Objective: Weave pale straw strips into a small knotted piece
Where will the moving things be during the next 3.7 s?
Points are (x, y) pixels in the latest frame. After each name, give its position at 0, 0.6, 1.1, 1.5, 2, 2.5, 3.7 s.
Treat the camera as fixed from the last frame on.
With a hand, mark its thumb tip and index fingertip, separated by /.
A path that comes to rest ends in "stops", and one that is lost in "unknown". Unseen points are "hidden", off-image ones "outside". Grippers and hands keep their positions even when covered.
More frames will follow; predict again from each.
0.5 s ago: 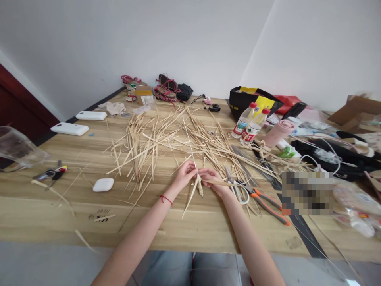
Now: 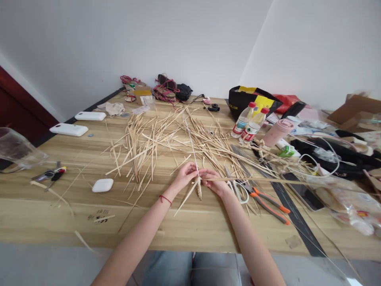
small woven straw piece: (198, 182) (199, 180) (193, 177) (193, 177) (194, 176) (196, 172) (199, 168)
long pale straw strip: (256, 180) (246, 204) (251, 210) (242, 222) (236, 226) (235, 225) (223, 225)
left hand: (199, 173)/(198, 169) (198, 169)/(195, 169) (193, 165)/(192, 164) (192, 165)/(190, 164) (190, 163)/(187, 162) (190, 163)/(186, 163) (193, 165)/(188, 165)
right hand: (202, 178)/(200, 173) (202, 180)/(198, 170) (210, 176)/(206, 167) (206, 174)/(204, 170) (207, 172)/(208, 167) (206, 172)/(207, 165) (202, 174)/(205, 163)

